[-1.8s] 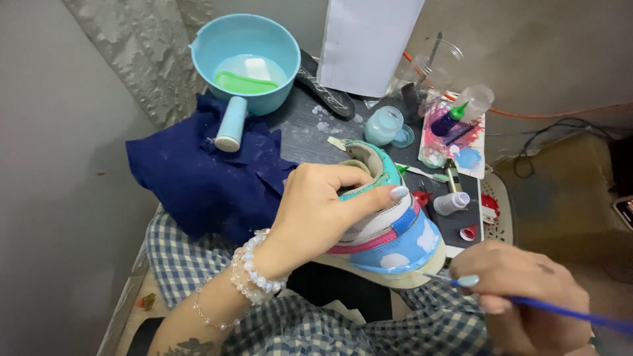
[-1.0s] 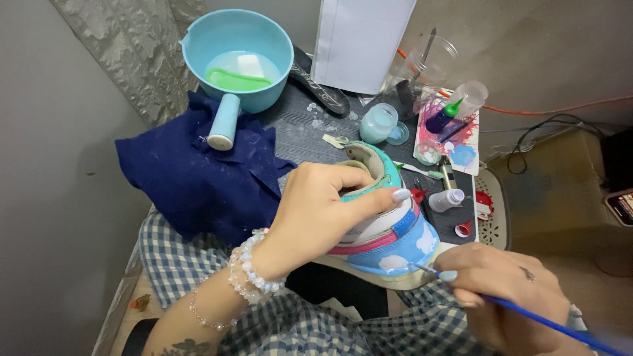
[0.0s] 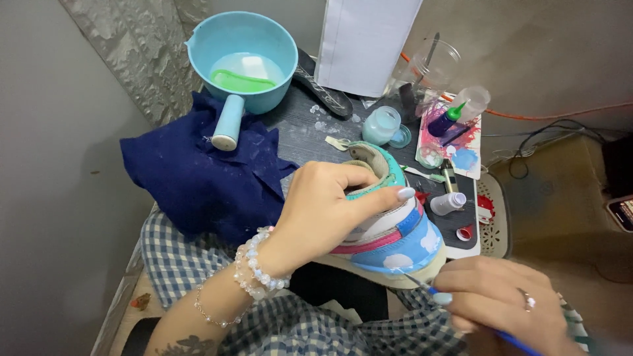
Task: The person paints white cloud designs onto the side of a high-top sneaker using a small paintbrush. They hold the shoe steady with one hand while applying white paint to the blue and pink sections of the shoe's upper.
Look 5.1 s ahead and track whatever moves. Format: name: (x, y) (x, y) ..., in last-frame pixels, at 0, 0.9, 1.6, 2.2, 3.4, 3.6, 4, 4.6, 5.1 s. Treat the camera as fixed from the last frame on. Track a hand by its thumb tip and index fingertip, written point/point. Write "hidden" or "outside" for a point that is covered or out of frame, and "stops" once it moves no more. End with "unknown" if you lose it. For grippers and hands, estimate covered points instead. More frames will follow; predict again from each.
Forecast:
painted high-top sneaker: (386, 225) (384, 227) (382, 227) (383, 227) (302, 237) (301, 241) (323, 241) (385, 249) (381, 244)
thin blue paintbrush: (480, 321) (466, 319) (477, 316) (493, 314) (504, 148) (488, 148) (513, 144) (520, 330) (492, 320)
left hand: (405, 189)/(344, 209) (405, 191)/(341, 211) (403, 192)/(339, 209) (401, 191)/(338, 210) (259, 228)/(259, 232) (258, 235)/(256, 241) (285, 238)/(284, 240) (414, 225)/(350, 238) (427, 217)/(356, 220)
right hand: (452, 312)/(459, 317) (425, 308)/(427, 304) (443, 311)/(434, 298) (466, 301)/(456, 300) (488, 148)/(481, 146) (476, 146)/(467, 155) (495, 143)/(493, 139) (494, 330)/(471, 331) (456, 312)/(456, 316)

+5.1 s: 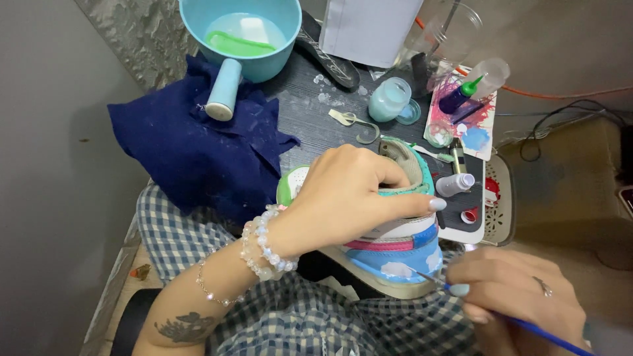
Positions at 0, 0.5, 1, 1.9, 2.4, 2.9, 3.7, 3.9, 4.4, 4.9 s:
thin blue paintbrush: (506, 316) (514, 307) (511, 310) (506, 309) (516, 300) (509, 309) (505, 306) (513, 298) (522, 291) (528, 300)
left hand: (441, 202)/(362, 203) (437, 200)/(360, 198) (435, 200)/(359, 199) stops
right hand: (468, 307)/(465, 308) (464, 294)/(456, 295) (470, 297)/(462, 300) (462, 291)/(452, 299) (470, 278)/(464, 291) (465, 289)/(452, 298) (460, 292)/(445, 291) (461, 280)/(449, 281) (479, 268)/(462, 281) (484, 284)/(468, 281)

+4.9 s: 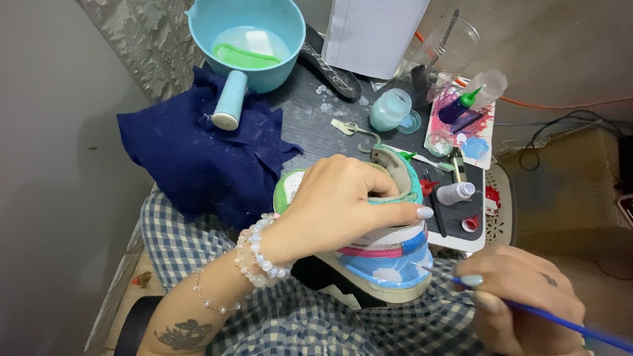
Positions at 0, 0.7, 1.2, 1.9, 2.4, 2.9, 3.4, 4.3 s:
painted high-top sneaker: (377, 233) (350, 173) (345, 201) (399, 347) (467, 347) (468, 344) (464, 344) (459, 341)
thin blue paintbrush: (524, 308) (508, 133) (500, 137) outside outside outside outside outside
left hand: (427, 209)/(353, 212) (308, 142)/(311, 141) (301, 201)/(303, 182) (354, 302)/(340, 347) (444, 311)/(411, 338) (447, 324)/(426, 351) (443, 319)/(422, 348) (440, 318)/(430, 347)
right hand: (481, 292)/(465, 289) (494, 132)/(487, 137) (488, 134)/(483, 143) outside outside outside outside outside

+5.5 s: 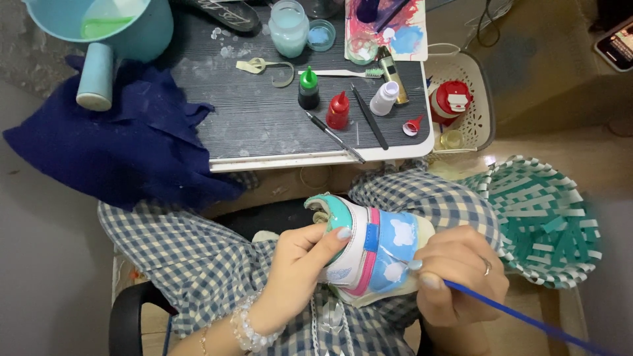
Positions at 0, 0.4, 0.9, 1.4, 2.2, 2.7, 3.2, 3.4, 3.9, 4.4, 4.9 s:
painted high-top sneaker: (369, 249) (370, 249) (369, 250) (369, 250) (369, 251) (369, 250) (369, 251) (368, 250) (357, 245) (352, 236) (350, 241)
thin blue paintbrush: (480, 298) (486, 302) (475, 306) (476, 307) (479, 305) (480, 299) (484, 296) (502, 282) (453, 7) (431, 7) (551, 104)
left hand: (346, 231)/(344, 260) (347, 231)/(336, 263) (347, 231)/(334, 263) (346, 230)/(335, 263) (347, 231)/(331, 265) (346, 232)/(335, 264) (346, 231)/(335, 263) (346, 232)/(329, 265) (332, 225)/(317, 253) (327, 222)/(318, 248) (324, 220)/(315, 250)
right hand: (431, 268)/(420, 269) (437, 274)/(428, 276) (427, 277)/(415, 275) (424, 278)/(416, 279) (426, 278)/(418, 276) (423, 272)/(414, 271) (426, 269)/(417, 263) (458, 268)/(442, 269) (429, 14)/(420, 19) (412, 12)/(407, 21) (513, 96)/(511, 108)

